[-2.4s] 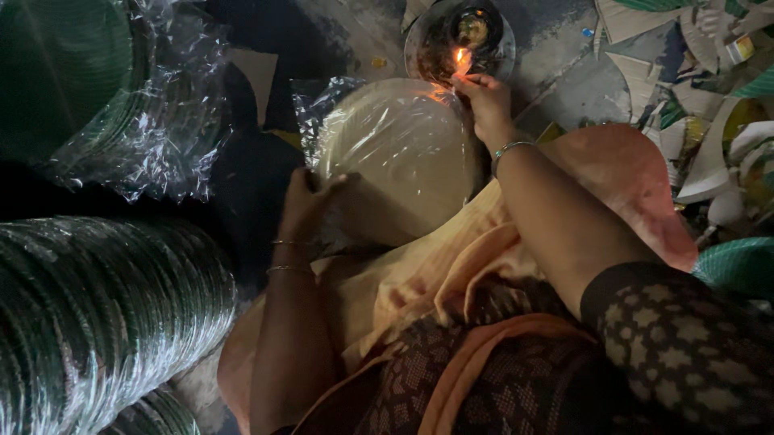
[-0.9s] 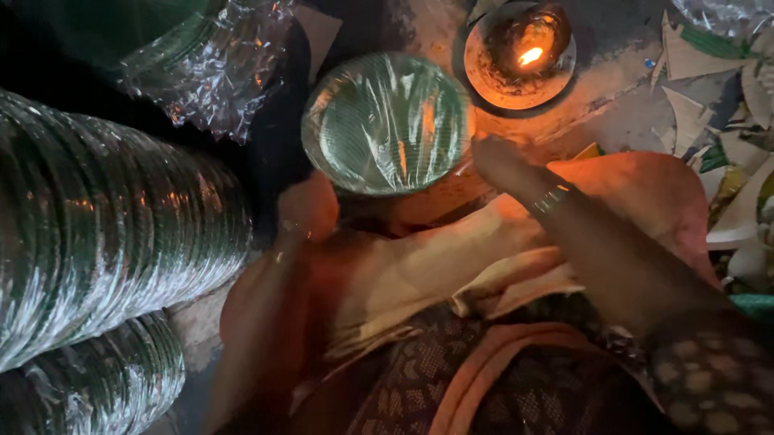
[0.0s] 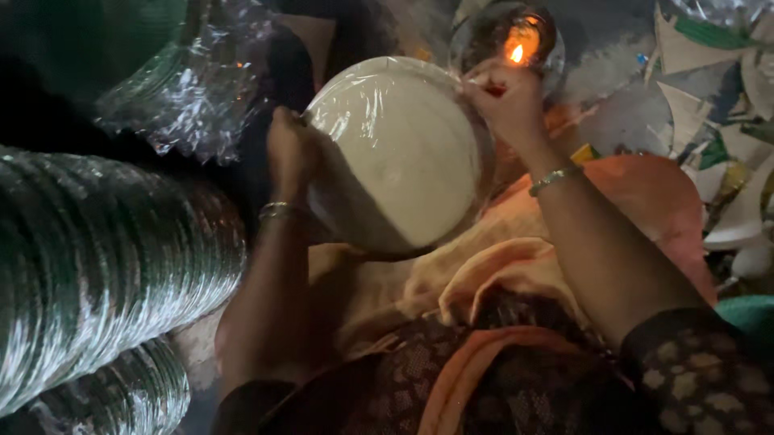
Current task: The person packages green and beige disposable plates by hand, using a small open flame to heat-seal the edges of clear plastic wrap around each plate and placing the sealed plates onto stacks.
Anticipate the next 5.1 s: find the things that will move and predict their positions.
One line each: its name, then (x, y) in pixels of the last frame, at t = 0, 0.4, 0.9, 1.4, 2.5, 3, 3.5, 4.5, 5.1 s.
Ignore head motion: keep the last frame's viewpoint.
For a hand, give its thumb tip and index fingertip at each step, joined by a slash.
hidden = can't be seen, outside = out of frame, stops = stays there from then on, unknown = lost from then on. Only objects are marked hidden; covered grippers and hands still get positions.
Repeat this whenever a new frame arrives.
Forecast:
plastic-wrapped green and beige plate pack: (397, 155) (443, 141) (401, 164) (412, 174) (242, 170) outside outside stops
plastic-wrapped green and beige plate pack: (97, 39) (97, 39) (97, 39) (97, 39) (97, 39) (97, 39) (97, 39) (91, 159) (300, 152)
left hand: (300, 121)/(297, 118) (359, 103)/(359, 104) (319, 102)/(320, 105) (336, 87)/(347, 94) (205, 227)/(109, 200) outside (147, 214)/(58, 199) outside (126, 193)/(141, 189)
right hand: (463, 85)/(466, 86) (510, 76)/(523, 73) (446, 114)/(436, 111) (423, 108)/(427, 101) (378, 175)/(362, 137) outside (319, 194)/(305, 187) (425, 144)/(423, 107) (412, 102)/(416, 99)

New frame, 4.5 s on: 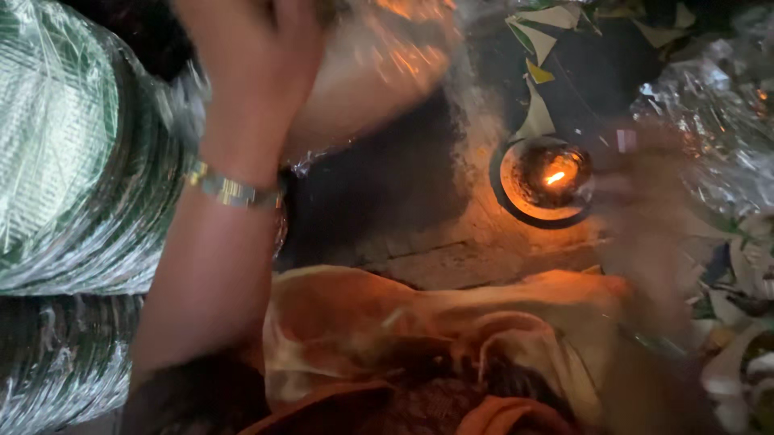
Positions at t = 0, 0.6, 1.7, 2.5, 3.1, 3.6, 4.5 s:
plastic-wrapped green and beige plate pack: (360, 75) (406, 155) (423, 150) (430, 102) (478, 198) (470, 202) (441, 237)
left hand: outside/(289, 13) (274, 127)/(283, 130) (380, 188)/(385, 194) (353, 114)/(355, 110) (458, 127)/(460, 123) (459, 119)/(459, 119) (376, 154)/(388, 162)
right hand: (522, 181)/(527, 156) (518, 150)/(521, 149) (491, 188)/(486, 196) (493, 158)/(490, 170) (555, 170)/(553, 167) (550, 176)/(559, 167) (455, 176)/(457, 170)

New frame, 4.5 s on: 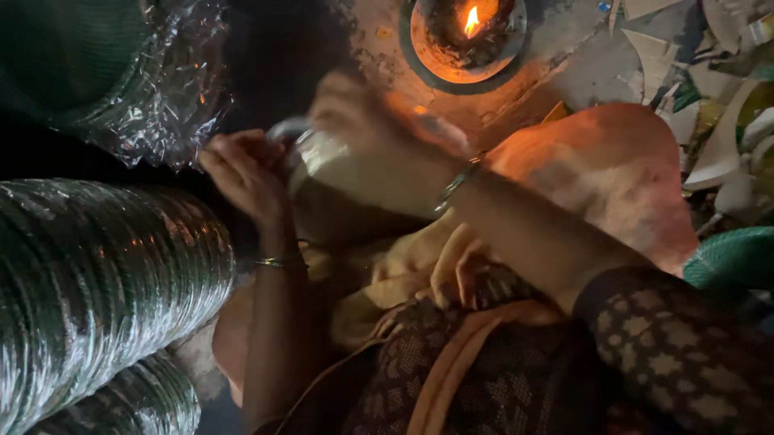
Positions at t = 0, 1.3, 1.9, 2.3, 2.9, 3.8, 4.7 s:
plastic-wrapped green and beige plate pack: (363, 187) (312, 145) (327, 110) (348, 203) (339, 138) (377, 127) (408, 121)
left hand: (229, 145)/(254, 143) (301, 192)/(247, 164) (301, 203)/(283, 198) (184, 235)/(185, 223) (241, 103)/(240, 100) (276, 85)/(280, 89) (321, 115)/(332, 132)
right hand: (328, 124)/(326, 117) (426, 75)/(419, 69) (430, 137)/(436, 142) (454, 109)/(458, 110) (420, 52)/(425, 48) (434, 68)/(433, 41) (459, 30)/(458, 33)

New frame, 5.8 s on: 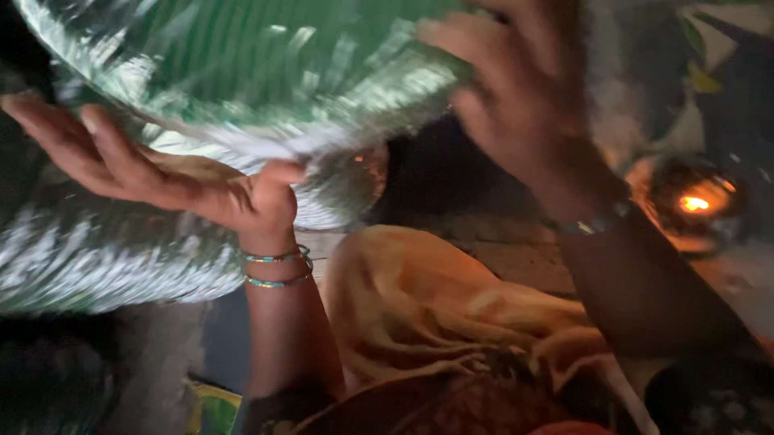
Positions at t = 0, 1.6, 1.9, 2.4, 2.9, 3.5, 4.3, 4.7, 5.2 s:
plastic-wrapped green and beige plate pack: (254, 60) (195, 6) (163, 2) (163, 2) (163, 2) (163, 2) hidden hidden hidden
plastic-wrapped green and beige plate pack: outside outside outside outside outside (490, 149) (513, 141) (527, 148) (572, 281)
left hand: (286, 161)/(92, 115) outside (343, 60)/outside (361, 5)/outside outside (400, 54)/(405, 50) (453, 181)/(440, 184) (474, 174)/(473, 177) (461, 95)/(458, 90)
right hand: (462, 70)/(432, 34) outside (482, 27)/(483, 3) (582, 126)/(577, 112) (563, 133)/(563, 111) (662, 140)/(660, 143) (543, 211)/(544, 211) (597, 201)/(591, 207) (630, 209)/(628, 207)

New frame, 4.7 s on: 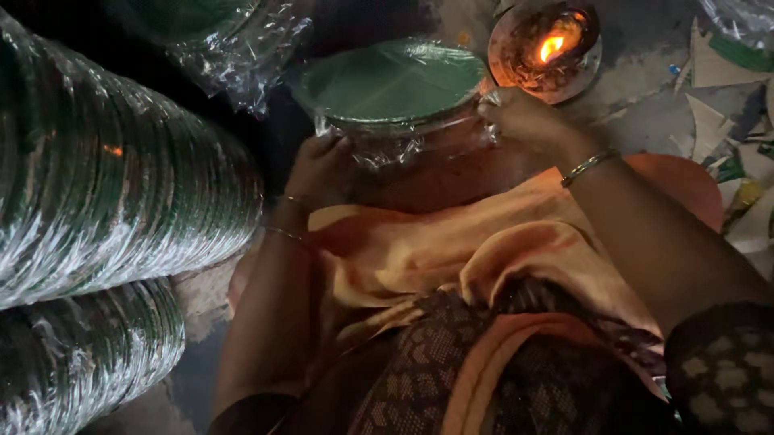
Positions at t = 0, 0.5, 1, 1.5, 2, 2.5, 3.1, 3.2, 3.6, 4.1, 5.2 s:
plastic-wrapped green and beige plate pack: (393, 85) (486, 198) (421, 132) (472, 135) (441, 127) (434, 161) (462, 136) (459, 135) (422, 134) (391, 92) (469, 169)
left hand: (349, 141)/(351, 143) (262, 75)/(258, 70) (339, 48)/(335, 50) (440, 44)/(440, 41) (387, 51)/(386, 44) (311, 67)/(336, 74) (404, 144)/(382, 133) (400, 143)/(378, 136) (358, 127)/(346, 107) (369, 154)/(342, 118) (265, 54)/(271, 60)
right hand: (475, 108)/(474, 116) (499, 106)/(499, 104) (496, 59)/(503, 66) (546, 81)/(556, 79) (481, 99)/(477, 82) (383, 103)/(384, 90) (544, 72)/(543, 78) (541, 75)/(541, 80) (506, 108)/(511, 101) (527, 49)/(534, 50) (514, 58)/(507, 72)

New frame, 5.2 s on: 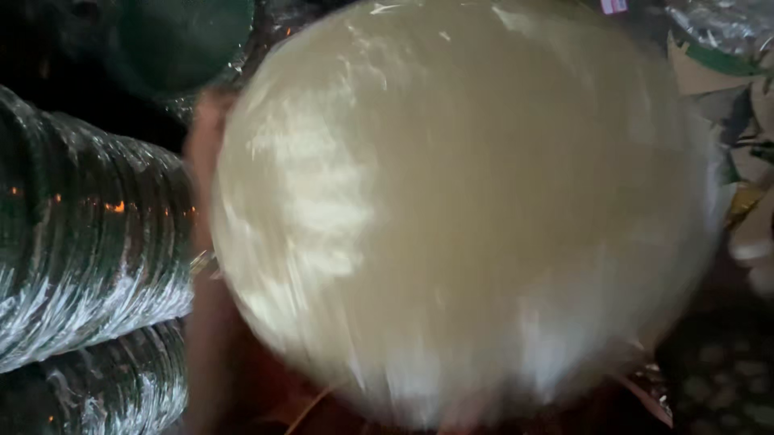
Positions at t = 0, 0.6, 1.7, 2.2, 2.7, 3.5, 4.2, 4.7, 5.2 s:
plastic-wrapped green and beige plate pack: (460, 199) (422, 144) (420, 186) (452, 149) (377, 138) outside outside outside hidden
plastic-wrapped green and beige plate pack: (179, 39) (179, 39) (179, 39) (179, 39) (179, 39) (179, 39) (132, 44) (236, 98) (326, 119)
left hand: (248, 113)/(254, 117) (355, 108)/(350, 106) (418, 102)/(422, 90) (392, 156)/(377, 151) (316, 171)/(262, 125) outside (69, 59)/(81, 63) outside (201, 120)/(185, 117)
right hand: (494, 82)/(489, 96) (504, 85)/(498, 83) (448, 118)/(445, 112) (526, 80)/(523, 82) (456, 164)/(443, 125) outside (356, 111)/(347, 101) (374, 108)/(365, 80) (458, 61)/(460, 60)

